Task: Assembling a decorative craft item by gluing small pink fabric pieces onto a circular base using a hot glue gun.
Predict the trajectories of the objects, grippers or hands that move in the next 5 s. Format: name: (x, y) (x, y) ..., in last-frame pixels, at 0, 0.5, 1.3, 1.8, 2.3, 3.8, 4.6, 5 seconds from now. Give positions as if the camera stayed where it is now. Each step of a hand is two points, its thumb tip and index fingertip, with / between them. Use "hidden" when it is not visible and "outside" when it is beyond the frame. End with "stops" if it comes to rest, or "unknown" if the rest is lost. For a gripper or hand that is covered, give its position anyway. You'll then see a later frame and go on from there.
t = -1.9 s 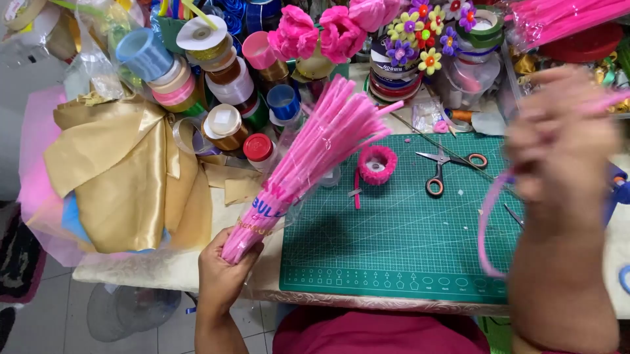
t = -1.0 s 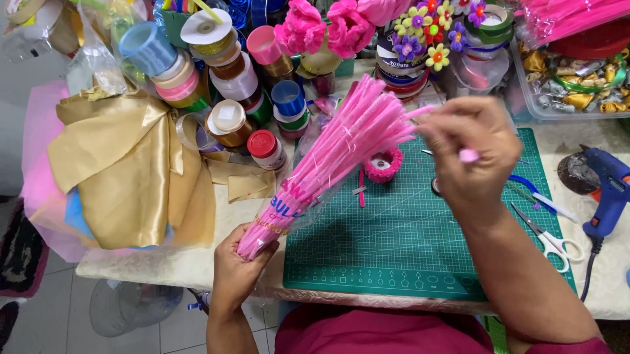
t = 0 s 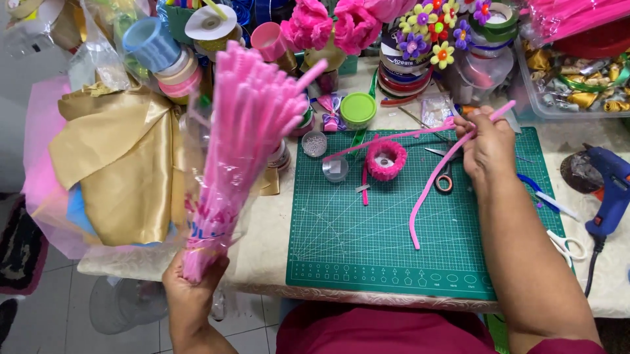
bag of light pink pipe cleaners: (234, 157) (315, 156) hidden hidden hidden hidden hidden hidden
curved pink pipe cleaner: (440, 165) (423, 167) (423, 167) (423, 167) (423, 167) (401, 136) (388, 156) (387, 157)
straight pink pipe cleaner: (394, 137) (416, 137) stops
clear round plastic lid: (335, 169) (335, 169) (335, 169) (335, 169) (335, 169) (379, 130) (377, 143) (376, 143)
left hand: (227, 259)/(215, 247) (284, 263)/(279, 245) (312, 221)/(294, 185) (308, 220)/(293, 192) (286, 199)/(300, 207) (382, 141)/(374, 107) (388, 161)/(372, 123) (387, 162)/(371, 122)
right hand: (471, 112)/(483, 107) (442, 126)/(485, 74) unknown

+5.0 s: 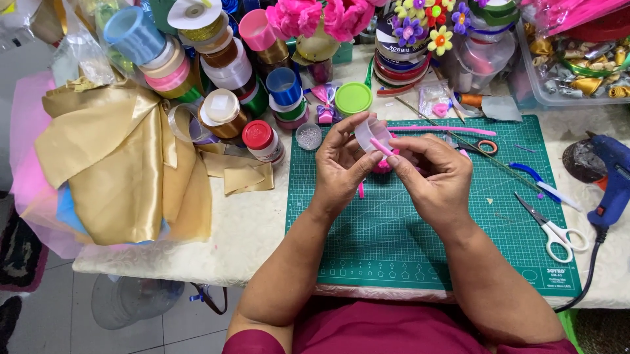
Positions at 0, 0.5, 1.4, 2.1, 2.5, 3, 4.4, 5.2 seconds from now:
curved pink pipe cleaner: (384, 149) (385, 156) (376, 170) (393, 184) (399, 180) (399, 141) (385, 176) (378, 171)
clear round plastic lid: (372, 135) (370, 137) (372, 150) (373, 176) (377, 184) (382, 170) (389, 166) (390, 169)
left hand: (384, 155)/(367, 113) (374, 150)/(364, 115) (352, 139)/(371, 127) (361, 159)/(387, 154) (377, 172)/(391, 168) (383, 169)/(394, 143) (402, 168)/(400, 145) (392, 163)/(395, 146)
right hand: (388, 155)/(388, 142) (379, 160)/(380, 148) (379, 168)/(379, 160) (394, 177)/(385, 172) (404, 180)/(397, 171) (437, 133)/(435, 141) (395, 148)/(386, 148) (400, 152)/(391, 153)

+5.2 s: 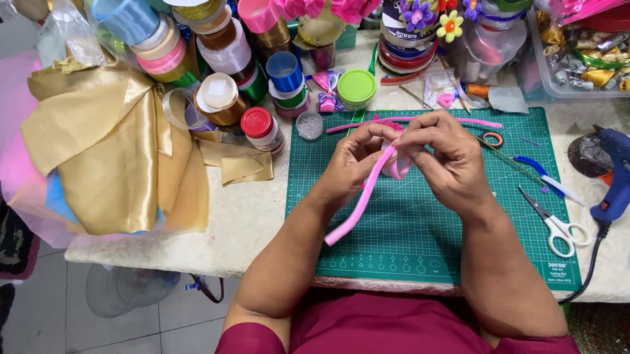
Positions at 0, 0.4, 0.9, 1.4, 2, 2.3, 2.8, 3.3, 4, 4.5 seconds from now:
curved pink pipe cleaner: (382, 162) (377, 158) (385, 157) (379, 160) (384, 158) (386, 158) (384, 151) (371, 139) (371, 142) (382, 147)
clear round plastic lid: (396, 160) (391, 143) (392, 137) (387, 137) (389, 136) (388, 136) (380, 134) (373, 128) (374, 137) (380, 149)
left hand: (398, 154)/(401, 136) (394, 144)/(396, 128) (372, 134)/(389, 128) (385, 142)/(387, 132) (388, 142)/(390, 128) (394, 147)/(390, 129) (385, 136)/(380, 120) (360, 119)/(359, 109) (359, 122)/(368, 116) (373, 135)/(385, 136)
right hand: (407, 143)/(397, 143) (386, 158)/(385, 158) (392, 153)/(389, 153) (387, 154)/(384, 151) (390, 151)/(386, 150) (389, 152)/(385, 150) (390, 151)/(395, 137) (379, 151)/(383, 143) (381, 152)/(379, 143) (388, 151)/(384, 152)

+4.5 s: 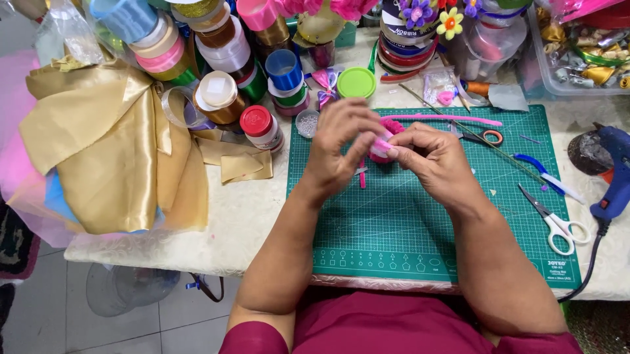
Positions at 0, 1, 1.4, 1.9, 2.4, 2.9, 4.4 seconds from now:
curved pink pipe cleaner: (382, 145) (386, 129) (373, 116) (375, 138) (378, 138) (380, 140) (386, 146)
clear round plastic lid: (380, 148) (387, 146) (376, 134) (383, 123) (387, 127) (389, 129) (390, 132)
left hand: (373, 133)/(385, 133) (372, 131)/(381, 128) (356, 121)/(365, 113) (364, 114)/(365, 116) (365, 117)/(375, 135) (367, 124)/(371, 145) (378, 133)/(377, 127)
right hand: (388, 149)/(384, 150) (406, 132)/(402, 124) (378, 156)/(389, 113) (382, 135)/(390, 107) (393, 134)/(392, 115) (394, 136)/(396, 119) (405, 136)/(394, 125)

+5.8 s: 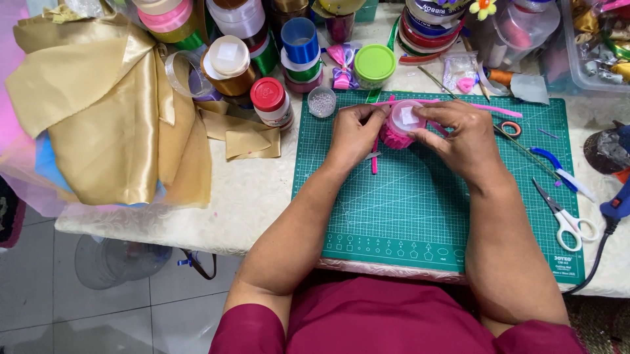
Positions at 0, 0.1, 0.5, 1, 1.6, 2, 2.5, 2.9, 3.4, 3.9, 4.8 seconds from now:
curved pink pipe cleaner: (397, 126) (397, 126) (400, 115) (417, 109) (408, 111) (410, 112) (416, 116) (437, 116) (450, 136) (439, 143) (426, 207)
clear round plastic lid: (408, 115) (408, 115) (414, 107) (425, 106) (415, 109) (416, 111) (423, 115) (444, 121) (453, 150) (426, 158) (379, 99)
left hand: (388, 108)/(393, 117) (388, 106)/(393, 116) (392, 97)/(399, 101) (405, 112)/(410, 92) (423, 131)/(401, 95) (423, 129)/(409, 98) (423, 134)/(414, 103) (433, 147)/(434, 103) (437, 155)/(441, 148) (418, 145)/(417, 154) (351, 92)/(359, 95)
right hand: (411, 127)/(413, 110) (411, 127)/(414, 109) (420, 120)/(424, 98) (436, 114)/(433, 98) (425, 117)/(421, 101) (421, 125)/(415, 100) (421, 136)/(421, 92) (426, 144)/(444, 95) (435, 159)/(474, 135) (451, 153)/(455, 138) (426, 160)/(422, 151)

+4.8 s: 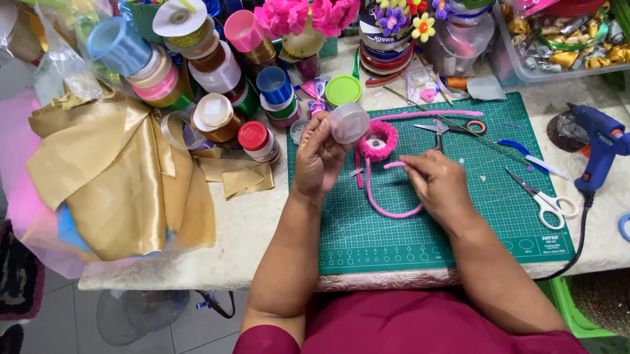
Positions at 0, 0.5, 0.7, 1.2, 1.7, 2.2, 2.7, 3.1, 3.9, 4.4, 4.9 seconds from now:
curved pink pipe cleaner: (413, 209) (413, 206) (411, 206) (422, 198) (444, 189) (423, 178) (416, 194) (409, 195) (417, 207) (429, 209) (421, 224)
clear round plastic lid: (348, 123) (358, 124) (361, 126) (372, 139) (385, 192) (391, 173) stops
left hand: (324, 121)/(331, 122) (334, 115)/(352, 114) (340, 115)/(360, 113) (354, 121)/(372, 129) (409, 185)/(404, 182) (380, 135)/(376, 124) (390, 143)/(395, 135) (387, 140)/(392, 135) (396, 142)/(398, 138) (400, 145)/(400, 143) (397, 153)/(400, 149)
right hand: (405, 167)/(400, 160) (402, 176)/(399, 163) (403, 177)/(401, 164) (421, 155)/(417, 153) (441, 140)/(436, 137) (381, 153)/(381, 147) (413, 138)/(401, 149) (404, 146)/(399, 152) (406, 142)/(404, 146) (405, 136)/(403, 132) (400, 147)/(401, 146)

